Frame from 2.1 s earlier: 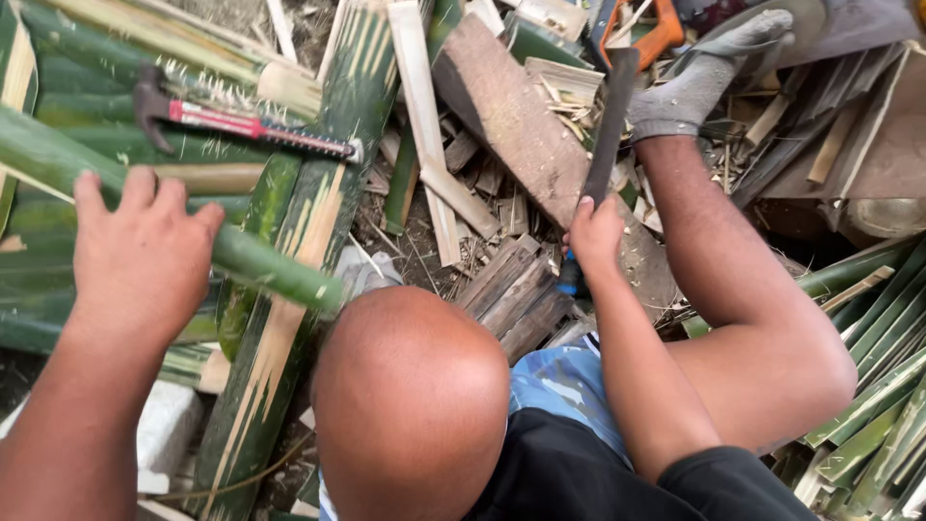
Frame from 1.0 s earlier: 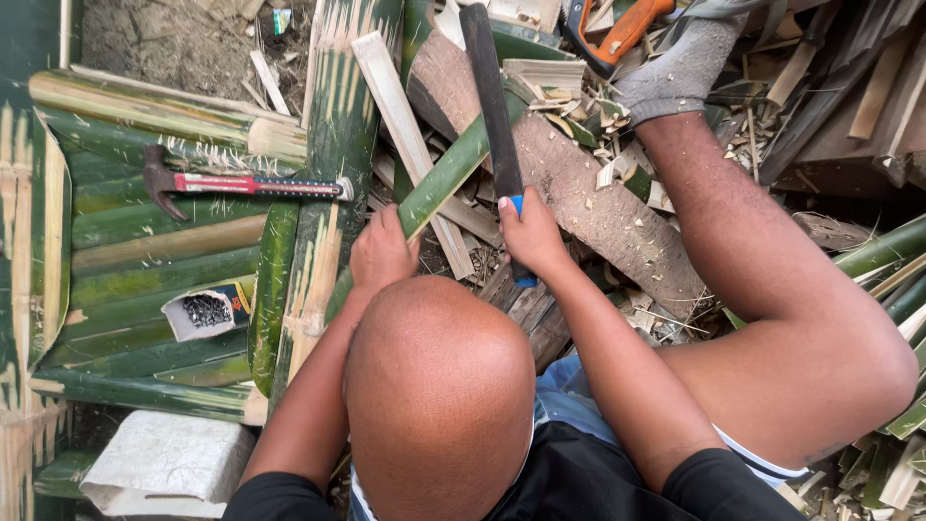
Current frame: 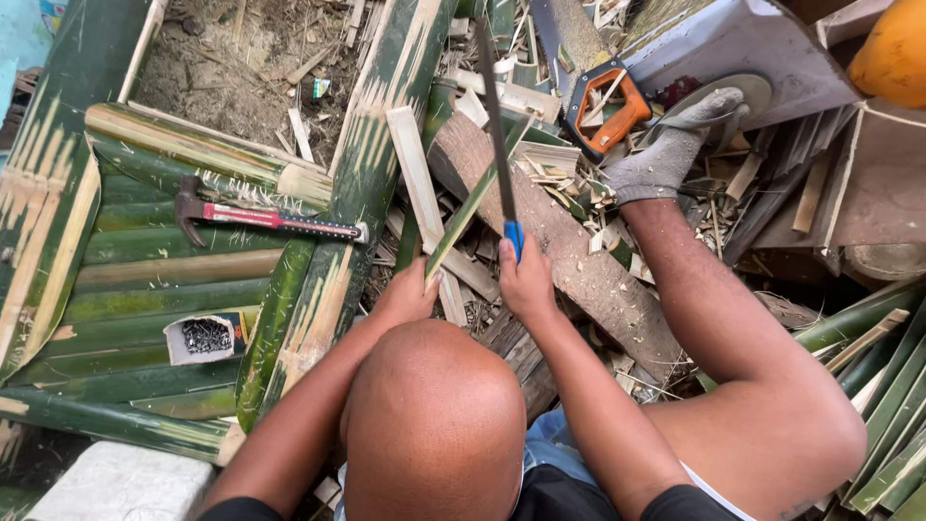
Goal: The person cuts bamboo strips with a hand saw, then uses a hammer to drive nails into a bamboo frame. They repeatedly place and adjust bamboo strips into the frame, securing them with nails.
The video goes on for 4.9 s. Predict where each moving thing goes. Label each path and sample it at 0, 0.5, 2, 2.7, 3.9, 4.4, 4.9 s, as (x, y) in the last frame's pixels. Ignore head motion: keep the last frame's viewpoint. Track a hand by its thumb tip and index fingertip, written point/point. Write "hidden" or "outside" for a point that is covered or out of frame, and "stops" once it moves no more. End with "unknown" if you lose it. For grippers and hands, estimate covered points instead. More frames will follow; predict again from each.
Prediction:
green bamboo strip: (463, 217) (464, 198) (371, 204) (350, 152) (343, 171) stops
machete with blue handle: (498, 137) (500, 111) (488, 177) (506, 150) (600, 153) (530, 150) (522, 146)
left hand: (443, 273)/(432, 268) (427, 279)/(421, 257) (368, 217)/(352, 205) (372, 162)/(373, 161) (356, 183)/(354, 178) stops
right hand: (505, 243)/(514, 241) (511, 250)/(518, 244) (514, 252)/(515, 236) (518, 244)/(521, 243) (547, 259)/(540, 239) (518, 250)/(516, 240) (517, 244)/(515, 242)

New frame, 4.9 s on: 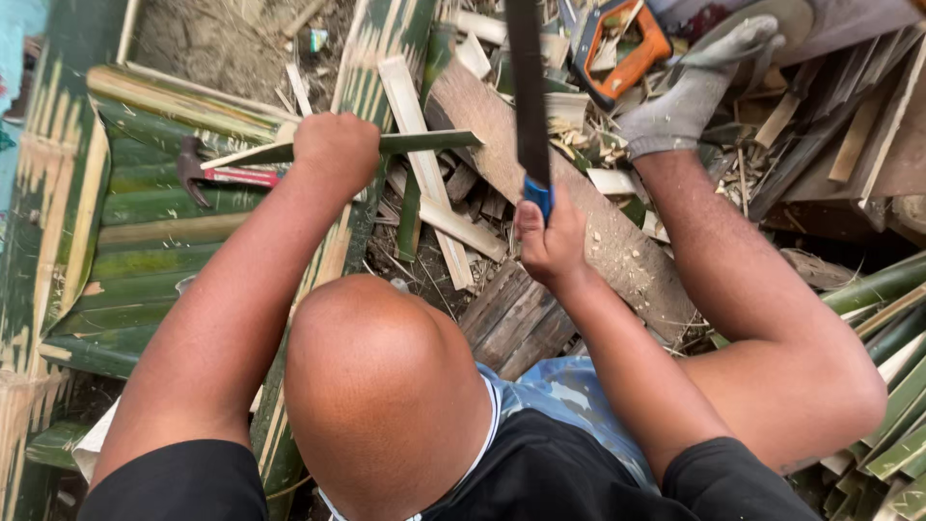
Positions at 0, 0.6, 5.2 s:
machete with blue handle: (531, 101) (541, 105) (519, 158)

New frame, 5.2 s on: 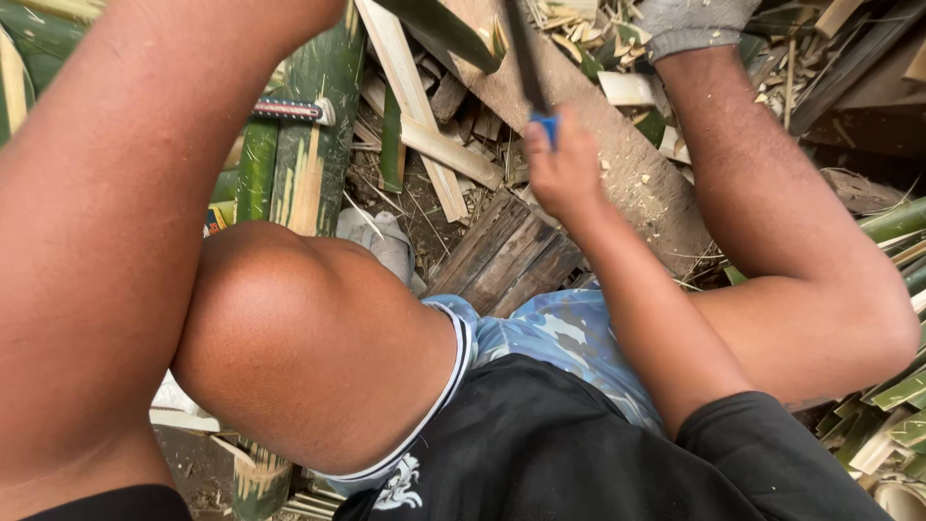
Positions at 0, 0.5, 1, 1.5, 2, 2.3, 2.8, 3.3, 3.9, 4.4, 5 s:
green bamboo strip: hidden hidden (369, 8) outside outside (465, 35) (534, 117) (487, 192) hidden outside outside
machete with blue handle: (527, 65) (483, 64) (487, 57) (515, 24) outside (522, 32) (452, 50) (486, 11) (517, 8) (379, 48) (254, 142)
right hand: (529, 138)/(540, 139) (509, 135)/(524, 127) (515, 141)/(534, 147) (530, 132)/(544, 136) (525, 134)/(543, 135) (522, 132)/(534, 138) (496, 156)/(524, 152) (508, 154)/(531, 152) (535, 92)/(554, 91) (384, 74)/(397, 39) (148, 322)/(139, 318)

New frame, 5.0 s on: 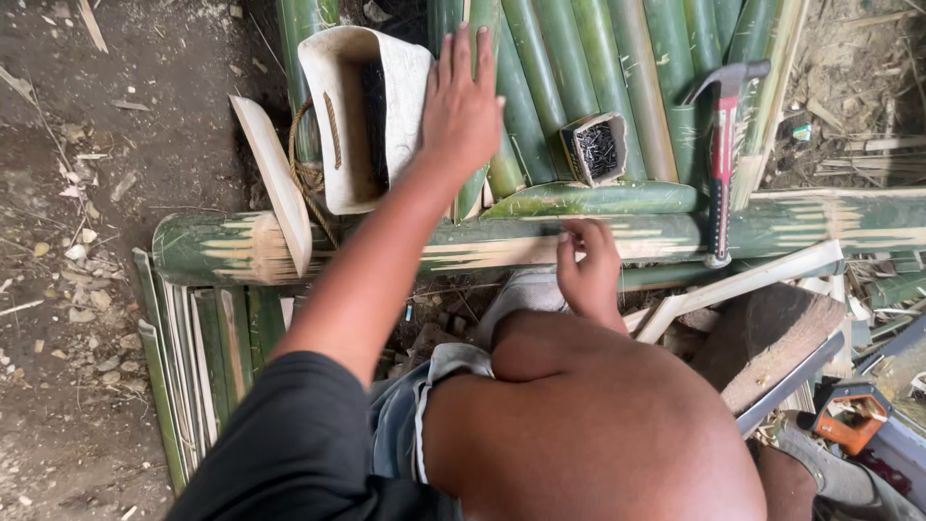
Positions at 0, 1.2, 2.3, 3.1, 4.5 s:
green bamboo strip: (475, 123) hidden outside stops
red-handled claw hammer: (722, 152) (722, 152) (587, 168) (601, 216) (559, 83)
small metal nail: hidden hidden hidden (312, 144) outside
right hand: (567, 233)/(567, 224) (519, 202)/(522, 186) (585, 251)/(585, 255) (596, 271)/(609, 272) (554, 136)/(550, 149)

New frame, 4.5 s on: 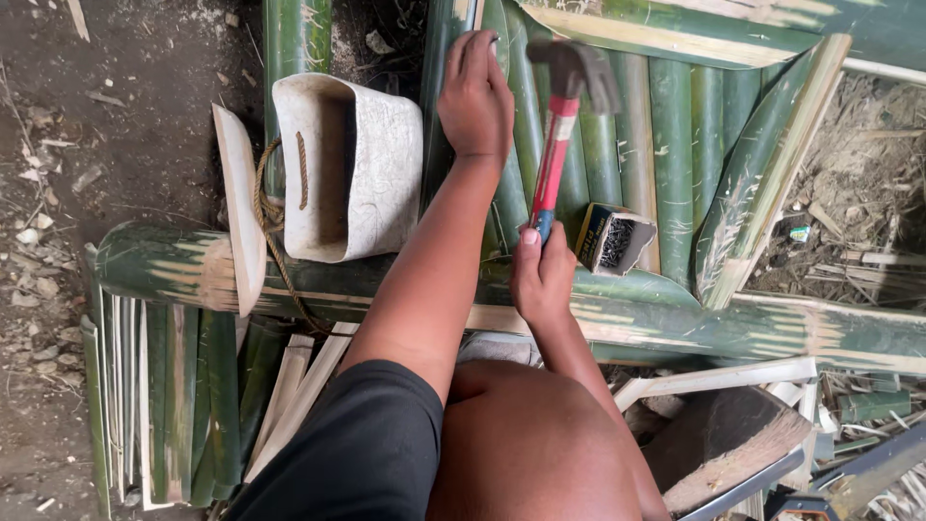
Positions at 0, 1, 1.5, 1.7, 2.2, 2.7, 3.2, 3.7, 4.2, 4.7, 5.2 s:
red-handled claw hammer: (556, 152) (558, 136) (617, 160) (569, 119) (608, 123) (573, 123) (573, 147) (504, 131) (583, 226) (733, 343) (482, 300)
left hand: (486, 50)/(489, 32) (477, 48)/(482, 31) (464, 56)/(458, 31) (463, 58)/(456, 30) (467, 61)/(459, 31) (471, 60)/(463, 31) (480, 188)/(477, 151) (494, 187)/(487, 149) (521, 180)/(523, 145) (641, 171)/(650, 167) (417, 241)/(423, 214)
right hand: (530, 230)/(526, 236) (522, 206)/(515, 217) (539, 217)/(527, 226) (531, 199)/(522, 212) (541, 203)/(527, 214) (534, 202)/(527, 213) (523, 224)/(522, 227) (505, 209)/(518, 222) (553, 287)/(551, 293) (657, 372)/(627, 369) (503, 350)/(518, 349)

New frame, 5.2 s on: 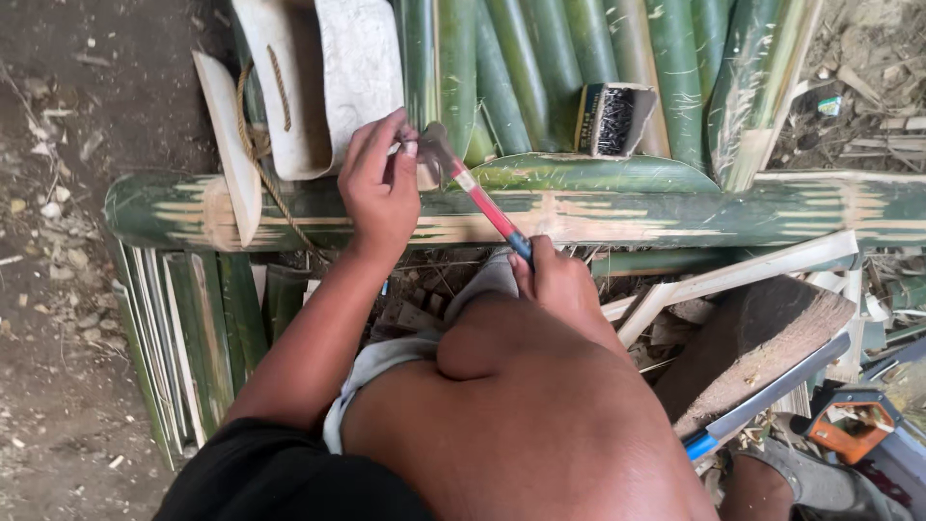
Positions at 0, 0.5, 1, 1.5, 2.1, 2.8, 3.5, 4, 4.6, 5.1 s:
red-handled claw hammer: (482, 200) (510, 197) (514, 184) (513, 180) (508, 186) (517, 189) (499, 155) (566, 195) (487, 149) (493, 166)
small metal nail: (398, 146) (417, 115) (428, 111) (427, 111) (427, 110) (433, 110) hidden hidden hidden hidden
left hand: (406, 146)/(403, 113) (413, 120)/(416, 109) (421, 122)/(421, 108) (421, 121)/(423, 105) (419, 121)/(420, 103) (420, 121)/(426, 106) (435, 168)/(432, 145) stops
right hand: (518, 258)/(535, 259) (511, 260)/(523, 275) (506, 253)/(509, 256) (512, 251)/(515, 260) (501, 248)/(507, 253) (503, 248)/(502, 259) (510, 241)/(512, 253) (516, 242)/(505, 249) (502, 228)/(503, 239) (496, 225)/(504, 233)

